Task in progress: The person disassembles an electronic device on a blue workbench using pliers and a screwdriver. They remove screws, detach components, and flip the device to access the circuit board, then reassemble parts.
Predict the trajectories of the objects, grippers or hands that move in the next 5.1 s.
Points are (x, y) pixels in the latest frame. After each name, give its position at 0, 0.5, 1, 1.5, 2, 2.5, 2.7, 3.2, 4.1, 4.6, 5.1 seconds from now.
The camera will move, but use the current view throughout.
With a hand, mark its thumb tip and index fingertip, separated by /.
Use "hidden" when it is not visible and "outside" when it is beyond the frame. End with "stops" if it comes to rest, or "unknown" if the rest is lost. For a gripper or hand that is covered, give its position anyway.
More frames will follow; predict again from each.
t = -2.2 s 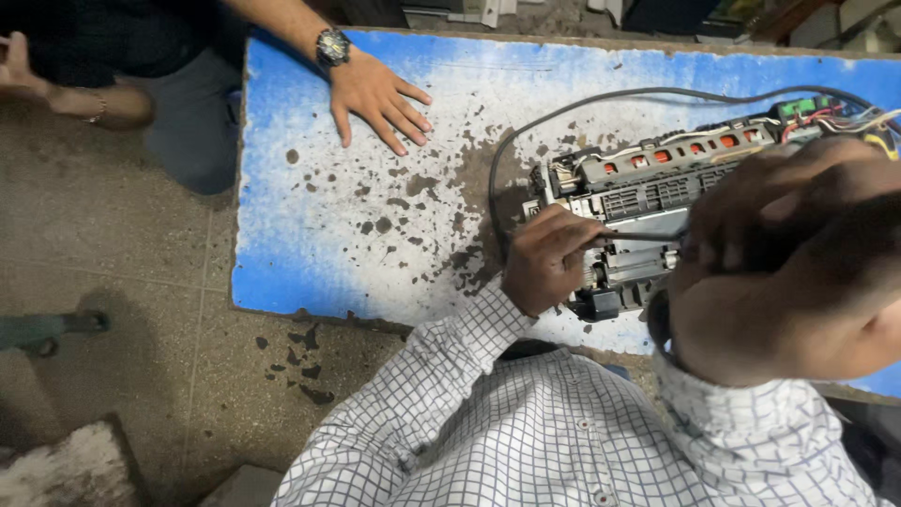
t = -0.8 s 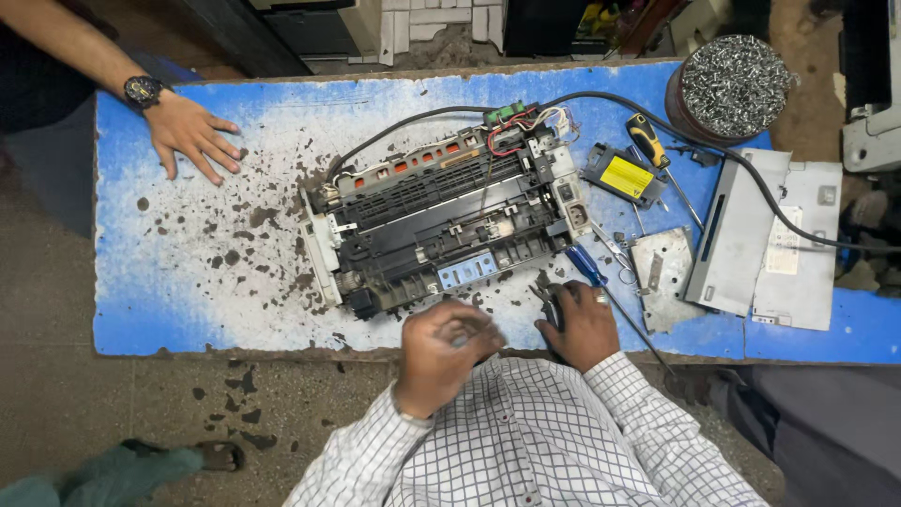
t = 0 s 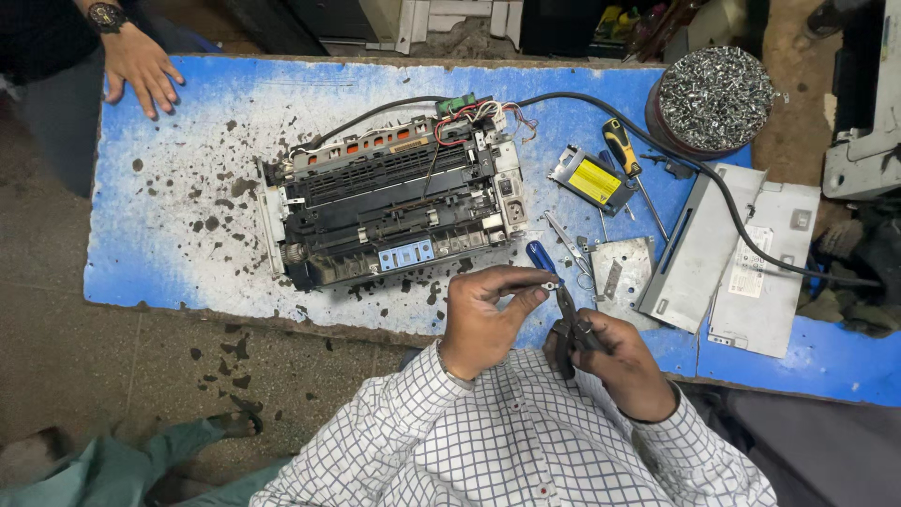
long blue-handled screwdriver: (546, 265) (546, 265) (546, 265) (546, 265) (546, 265) (546, 265) (546, 265) (546, 265) (582, 120) (532, 51) outside
black pliers: (570, 324) (580, 312) (574, 313) (565, 309) (576, 305) (571, 309) (571, 309) (548, 303) (509, 278) stops
left hand: (543, 291)/(545, 276) (563, 287)/(565, 274) (552, 294)/(551, 297) (531, 286)/(526, 292) (543, 288)/(551, 276) (545, 286)/(554, 283) (539, 281)/(542, 284) (464, 229)/(469, 224) (453, 175)/(456, 167) (472, 159)/(474, 146) (466, 179)/(485, 144)
right hand: (577, 357)/(561, 348) (586, 320)/(570, 338) (585, 325)/(564, 336) (557, 324)/(573, 323) (566, 323)/(577, 319) (564, 328)/(561, 329) (558, 326)/(564, 327) (542, 315)/(557, 308) (748, 157)/(695, 129) (631, 74)/(580, 97) outside

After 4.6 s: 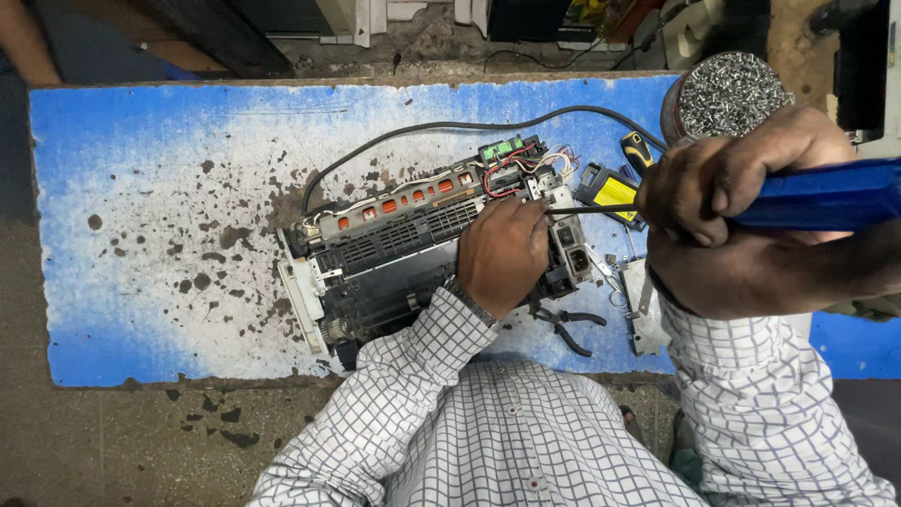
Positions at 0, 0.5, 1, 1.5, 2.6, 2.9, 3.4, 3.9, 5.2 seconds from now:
long blue-handled screwdriver: (732, 201) (630, 162) (645, 201) (641, 208) (617, 191) (609, 185) (639, 188) (691, 218) (676, 226)
left hand: (542, 221)/(542, 206) (531, 239)/(548, 200) (548, 245)/(551, 208) (546, 249)/(544, 214) (525, 238)/(537, 214) (533, 248)/(529, 218) stops
right hand: (832, 223)/(736, 215) (720, 184)/(706, 91) (830, 260)/(766, 217) (835, 248)/(783, 211) unknown

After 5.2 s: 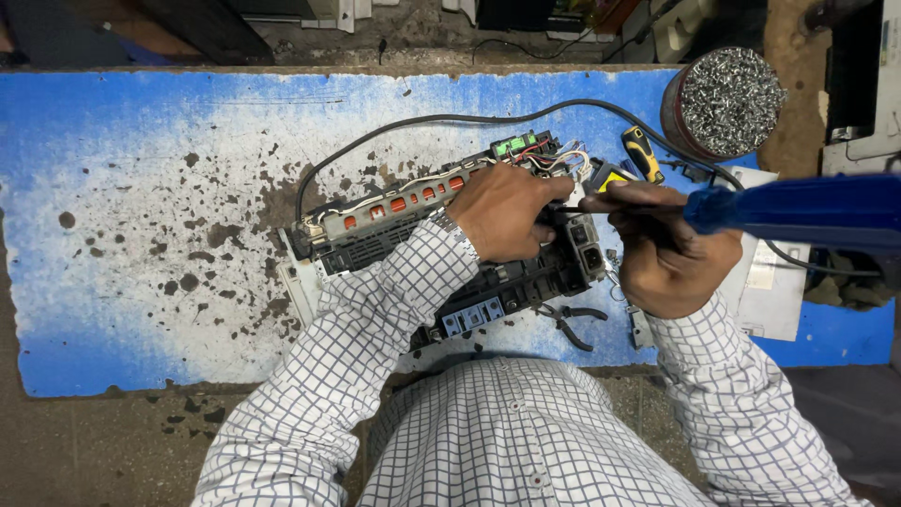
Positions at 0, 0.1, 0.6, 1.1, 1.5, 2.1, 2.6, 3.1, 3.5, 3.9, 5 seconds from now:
long blue-handled screwdriver: (711, 210) (707, 179) (702, 184) (774, 209) (774, 318) (781, 314) (741, 299) (756, 246) (768, 203) (781, 195) (784, 189)
small silver screw: hidden hidden hidden (573, 213) (578, 310) (588, 331) (599, 294) (609, 257) (617, 230) (619, 221) (607, 223)
left hand: (542, 237)/(556, 198) (541, 237)/(559, 194) (542, 237)/(550, 192) (550, 244)/(560, 188) (527, 329)/(537, 315) (536, 340)/(535, 331) (584, 264)/(584, 255) (583, 234)/(587, 228) (573, 236)/(568, 233) (576, 233)/(572, 227) (570, 240)/(570, 219)
right hand: (620, 213)/(616, 192) (614, 219)/(617, 195) (607, 199)/(612, 181) (705, 205)/(719, 201) (754, 316)/(767, 315) (755, 315)/(762, 308) (762, 272)/(781, 260) (650, 221)/(663, 207) (766, 202)/(778, 199) (766, 196)/(777, 195) (746, 189)/(755, 188)

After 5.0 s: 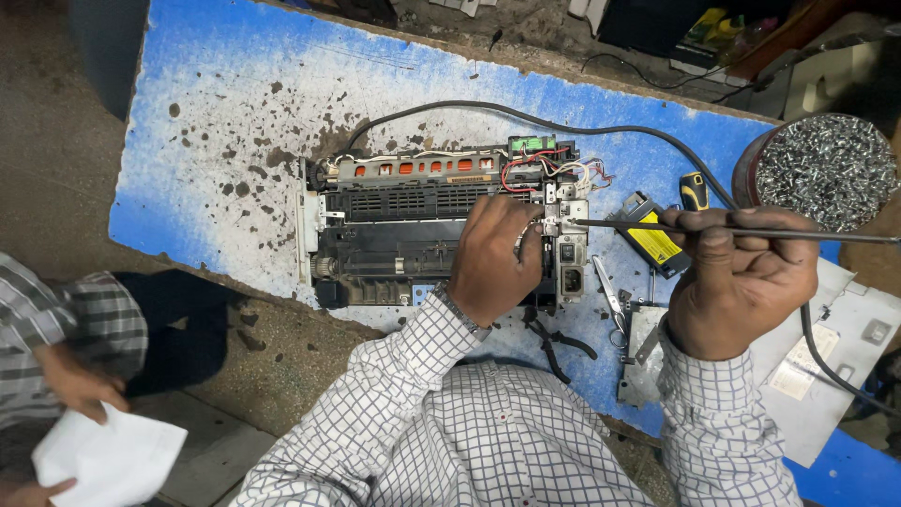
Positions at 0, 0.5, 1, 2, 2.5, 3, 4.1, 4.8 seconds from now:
long blue-handled screwdriver: (767, 232) (746, 230) (725, 231) (688, 229) (763, 313) (688, 355) (621, 432) (621, 432)
black pliers: (555, 345) (555, 345) (555, 345) (555, 345) (555, 345) (555, 345) (546, 350) (532, 424)
small silver screw: (567, 221) (571, 219) (561, 216) (557, 214) (611, 274) (575, 283) hidden hidden
left hand: (533, 231)/(538, 210) (531, 240)/(555, 210) (527, 226)/(553, 209) (525, 216)/(544, 204) (526, 216)/(558, 205) (533, 231)/(551, 218) (466, 377)/(472, 370) (489, 411)/(505, 408)
right hand: (719, 220)/(740, 225) (720, 221)/(740, 225) (694, 224)/(719, 225) (690, 226)/(718, 233) (730, 295)/(740, 288) (664, 305)/(671, 301) (534, 376)/(564, 359) (512, 468)/(526, 445)

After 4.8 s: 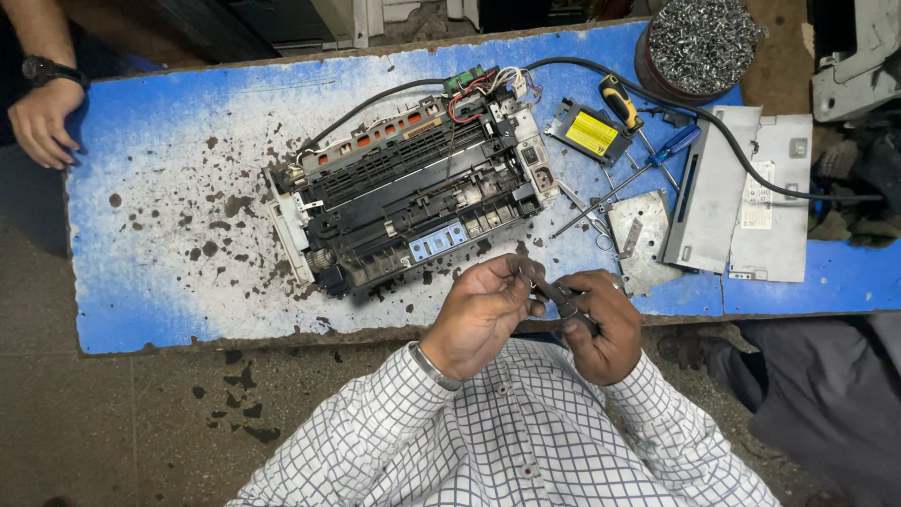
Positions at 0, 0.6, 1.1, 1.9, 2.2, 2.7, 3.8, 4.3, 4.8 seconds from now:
long blue-handled screwdriver: (633, 175) (633, 175) (633, 175) (633, 175) (628, 163) (619, 125) outside outside outside
black pliers: (566, 304) (561, 311) (565, 312) (589, 283) (591, 265) stops
left hand: (522, 280)/(535, 273) (529, 287)/(544, 280) (536, 281)/(542, 274) (471, 257)/(477, 247) (464, 218)/(472, 201) (493, 136)/(493, 124) (485, 119)/(496, 80) (483, 119)/(496, 79) (503, 132)/(493, 97)
right hand: (563, 318)/(568, 307) (559, 329)/(563, 318) (560, 323)/(562, 320) (581, 289)/(600, 287) (584, 231)/(600, 235) (594, 196)/(604, 211) (549, 74)/(567, 40) (523, 89)/(527, 65) (523, 92)/(516, 69)

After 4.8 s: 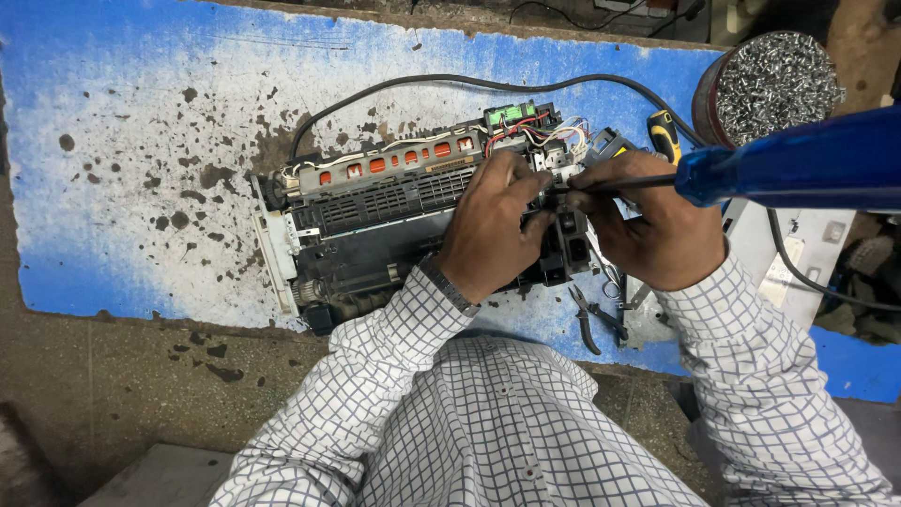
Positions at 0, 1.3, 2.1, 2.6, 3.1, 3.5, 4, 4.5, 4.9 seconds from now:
long blue-handled screwdriver: (711, 176) (694, 170) (691, 167) (707, 173) (704, 169) (715, 161) (706, 179) (721, 221) (692, 213)
left hand: (547, 220)/(546, 179) (537, 205)/(546, 182) (542, 216)/(547, 187) (539, 212)/(545, 189) (547, 217)/(548, 195) (552, 217)/(552, 192) stops
right hand: (587, 201)/(589, 181) (587, 191)/(576, 182) (571, 192)/(575, 179) (604, 185)/(579, 175) (576, 186)/(584, 177) (601, 185)/(592, 177) (601, 182)/(592, 180) (610, 225)/(690, 108) (668, 201)/(773, 101)

